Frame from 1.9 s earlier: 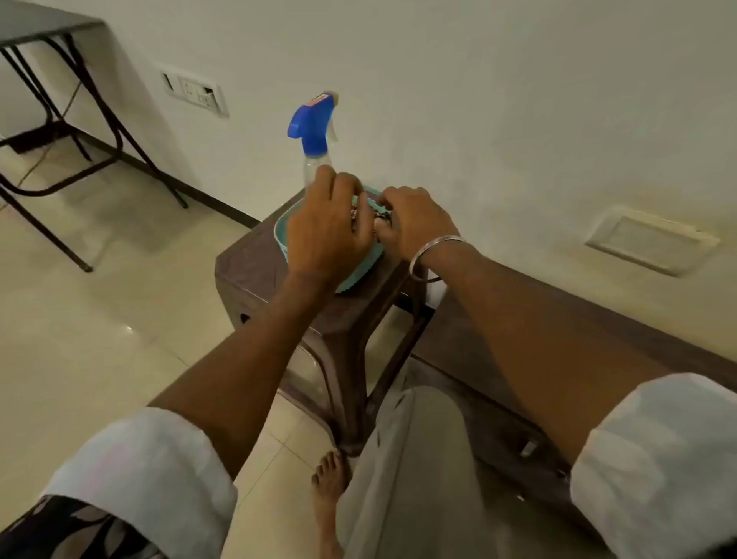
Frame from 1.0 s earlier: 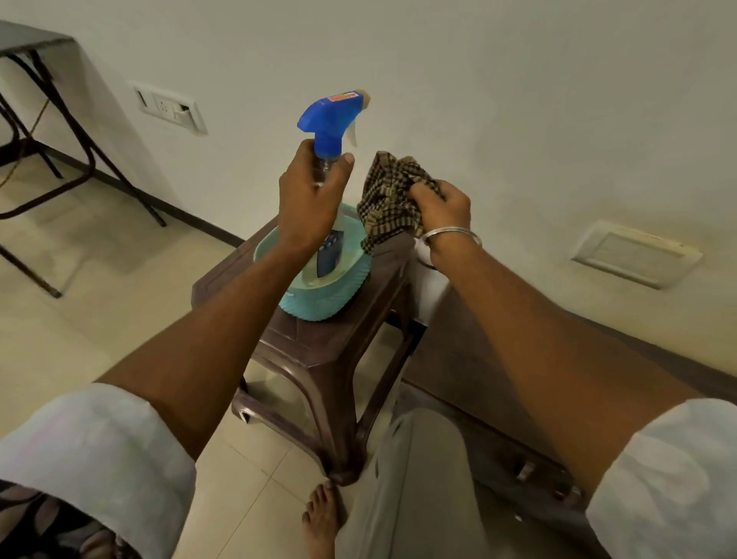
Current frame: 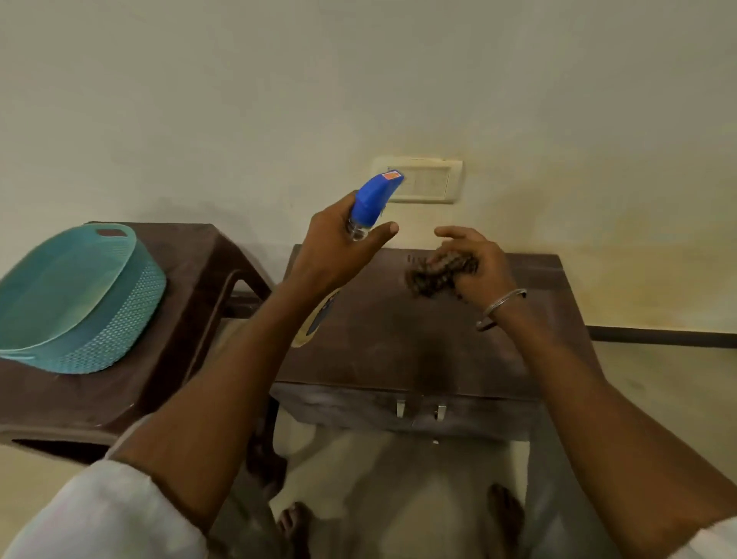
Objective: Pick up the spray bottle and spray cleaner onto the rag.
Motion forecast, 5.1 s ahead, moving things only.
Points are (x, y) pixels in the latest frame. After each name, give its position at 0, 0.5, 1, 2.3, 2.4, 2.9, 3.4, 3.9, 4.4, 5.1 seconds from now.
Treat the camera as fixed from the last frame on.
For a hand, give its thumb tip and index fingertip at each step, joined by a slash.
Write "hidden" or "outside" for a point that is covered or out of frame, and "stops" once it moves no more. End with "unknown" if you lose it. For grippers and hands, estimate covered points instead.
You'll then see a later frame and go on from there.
clear spray bottle with blue trigger head: (341, 263) (329, 281) (313, 291) (317, 314) (319, 311) (325, 309) (328, 313) (326, 313) (321, 310) (176, 214)
black and beige checkered rag: (439, 272) (430, 264) (426, 258) (410, 258) (411, 257) (412, 260) (414, 261) (417, 259) (416, 259) (294, 236)
left hand: (393, 223)/(379, 210) (371, 238)/(355, 230) (361, 230)/(352, 248) (370, 249)/(360, 268) (367, 246)/(357, 262) (372, 249)/(362, 265) (380, 260)/(368, 272) (379, 259)/(369, 269) (376, 255)/(359, 266) (174, 103)/(187, 140)
right hand: (453, 271)/(434, 251) (434, 252)/(429, 241) (427, 264)/(436, 236) (426, 248)/(421, 230) (428, 248)/(422, 230) (427, 250)/(422, 232) (428, 250)/(423, 233) (434, 250)/(427, 232) (434, 250)/(424, 236) (301, 225)/(301, 217)

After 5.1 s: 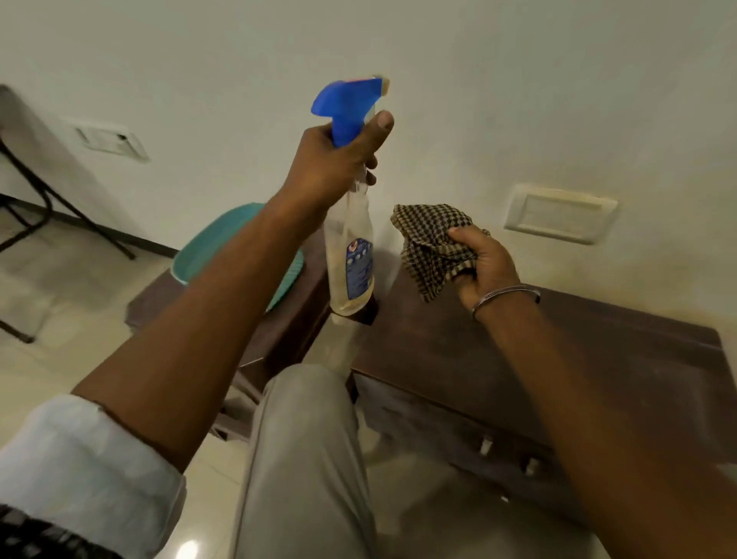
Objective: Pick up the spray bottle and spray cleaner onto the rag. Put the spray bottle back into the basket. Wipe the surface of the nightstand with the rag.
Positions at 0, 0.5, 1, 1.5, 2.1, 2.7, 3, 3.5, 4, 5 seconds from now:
clear spray bottle with blue trigger head: (349, 205) (204, 150) (212, 211) (243, 251) stops
black and beige checkered rag: (433, 244) (291, 196) (334, 232) (372, 263) (428, 300) (436, 285) (411, 267) (416, 256) (406, 257) (392, 301)
left hand: (384, 113)/(375, 145) (183, 40)/(193, 77) (202, 138)/(202, 167) (170, 184)/(152, 185) (418, 269)/(420, 278) (371, 321)/(373, 326) (373, 326)/(374, 322) (366, 328)/(369, 323) (363, 328)/(367, 324) (358, 327)/(367, 321)
right hand: (444, 235)/(443, 228) (296, 185)/(300, 178) (337, 224)/(339, 216) (376, 256)/(378, 247) (428, 288)/(429, 277) (422, 286)/(439, 267) (412, 276)/(407, 258) (427, 263)/(409, 250) (414, 263)/(399, 249) (405, 307)/(384, 289)

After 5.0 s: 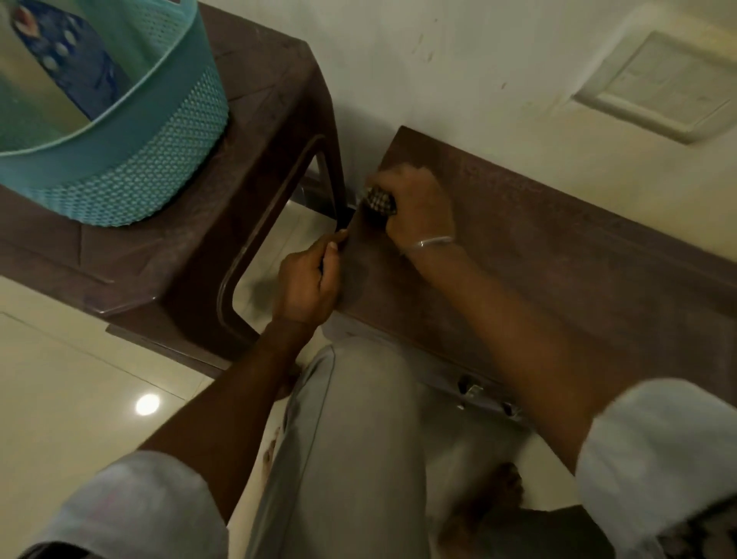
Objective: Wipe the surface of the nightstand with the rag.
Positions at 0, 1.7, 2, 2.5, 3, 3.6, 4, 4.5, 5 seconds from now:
black and beige checkered rag: (380, 202) (384, 263) (390, 254) (403, 235) (425, 195) (432, 163) (428, 143) (434, 147) (425, 153)
left hand: (329, 241)/(341, 230) (360, 248)/(353, 210) (365, 253)/(357, 211) (371, 244)/(367, 208) (379, 249)/(379, 211) (391, 254)/(397, 219) stops
right hand: (398, 213)/(370, 183) (382, 274)/(376, 240) (397, 268)/(384, 248) (399, 253)/(402, 222) (422, 211)/(425, 183) (437, 178)/(432, 148) (442, 157)/(433, 131) (447, 153)/(434, 132) (437, 162)/(422, 135)

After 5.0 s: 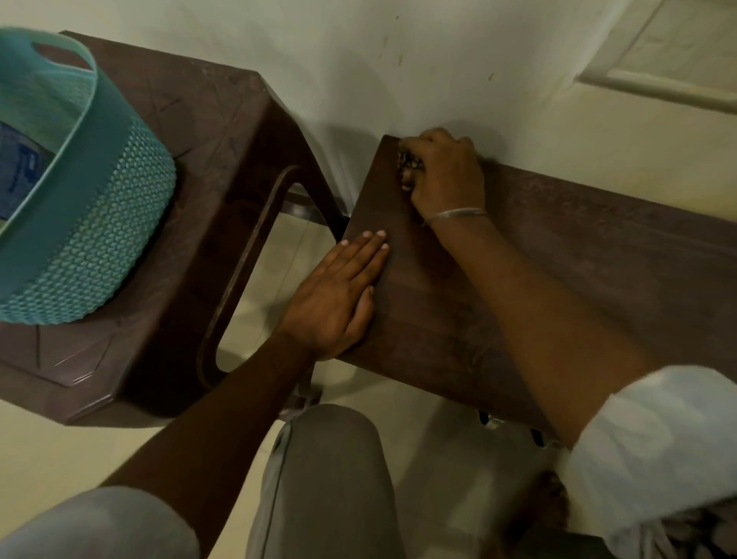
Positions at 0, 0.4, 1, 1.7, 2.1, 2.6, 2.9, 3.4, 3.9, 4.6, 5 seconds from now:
black and beige checkered rag: (409, 164) (441, 169) (450, 185) (448, 180) (448, 175) (453, 165) (425, 227) (393, 300) (385, 331) (416, 317) (444, 324)
left hand: (375, 287)/(384, 243) (374, 285)/(381, 243) (372, 287)/(381, 244) (374, 287)/(382, 242) (372, 286)/(379, 243) (372, 286)/(379, 243) (373, 288)/(381, 243) (377, 300)/(374, 253) (367, 289)/(368, 248) (392, 312)/(388, 259) (429, 311)/(425, 260)
right hand: (423, 172)/(403, 144) (450, 178)/(436, 149) (451, 195)/(440, 165) (449, 192)/(440, 161) (452, 187)/(442, 155) (450, 180)/(451, 145) (424, 238)/(423, 203) (389, 314)/(388, 279) (383, 348)/(383, 314) (418, 334)/(416, 295) (447, 337)/(447, 302)

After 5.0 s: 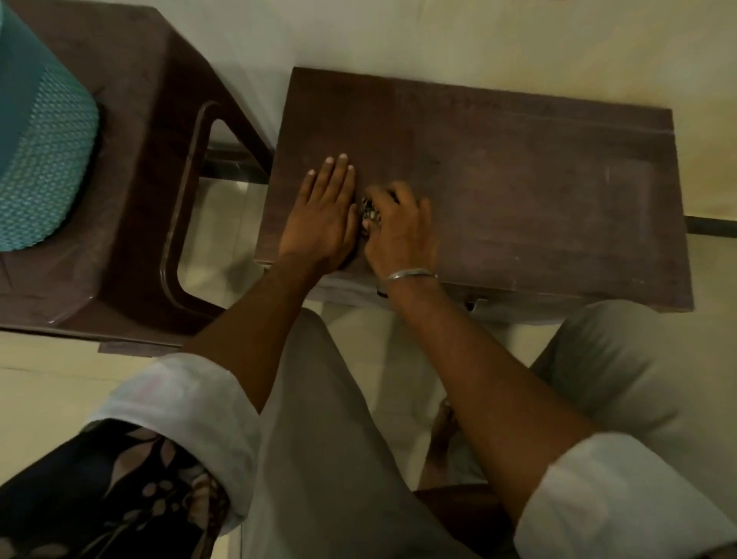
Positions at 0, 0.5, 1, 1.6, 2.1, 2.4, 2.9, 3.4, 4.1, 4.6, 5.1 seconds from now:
black and beige checkered rag: (371, 214) (373, 194) (374, 194) (379, 182) (384, 173) (389, 131) (387, 99) (393, 95) (402, 87) (419, 85) (427, 86)
left hand: (356, 205)/(347, 168) (366, 215)/(357, 178) (358, 215)/(355, 173) (359, 212)/(354, 170) (361, 210)/(354, 167) (382, 196)/(360, 157) (381, 193)/(358, 151) (385, 195)/(362, 152) (378, 222)/(371, 184) stops
right hand: (375, 225)/(369, 195) (374, 204)/(373, 178) (377, 203)/(372, 180) (382, 192)/(375, 171) (388, 184)/(384, 157) (388, 146)/(384, 124) (398, 114)/(388, 86) (403, 107)/(393, 80) (407, 101)/(399, 74) (420, 97)/(415, 72) (429, 102)/(422, 74)

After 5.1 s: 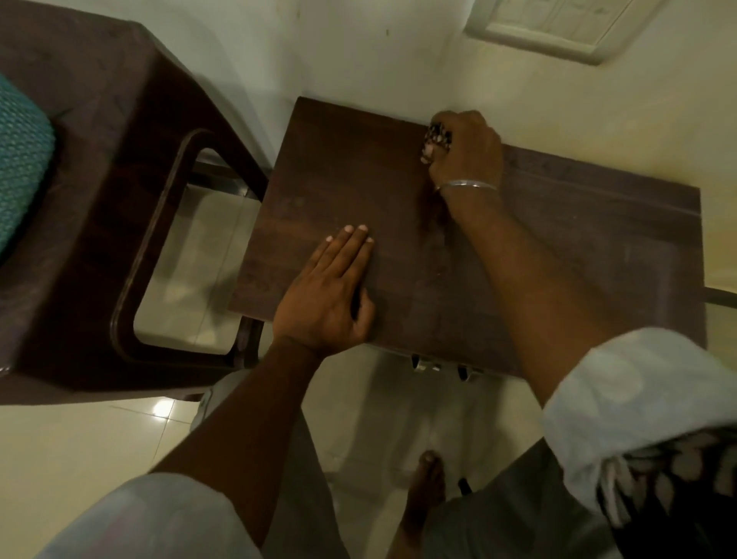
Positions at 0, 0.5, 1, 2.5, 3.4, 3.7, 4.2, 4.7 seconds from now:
black and beige checkered rag: (438, 137) (433, 166) (425, 212) (401, 309) (434, 286) (437, 307) (445, 271) (459, 233)
left hand: (367, 288)/(364, 238) (369, 287)/(367, 234) (368, 285)/(367, 231) (366, 281)/(365, 232) (409, 295)/(404, 245) (422, 304)/(428, 260) (418, 300)/(426, 257) (415, 293)/(424, 251)
right hand: (438, 155)/(434, 123) (436, 182)/(433, 152) (424, 231)/(424, 194) (399, 322)/(400, 293) (427, 302)/(432, 276) (431, 314)/(435, 292) (438, 279)/(441, 260) (451, 245)/(457, 217)

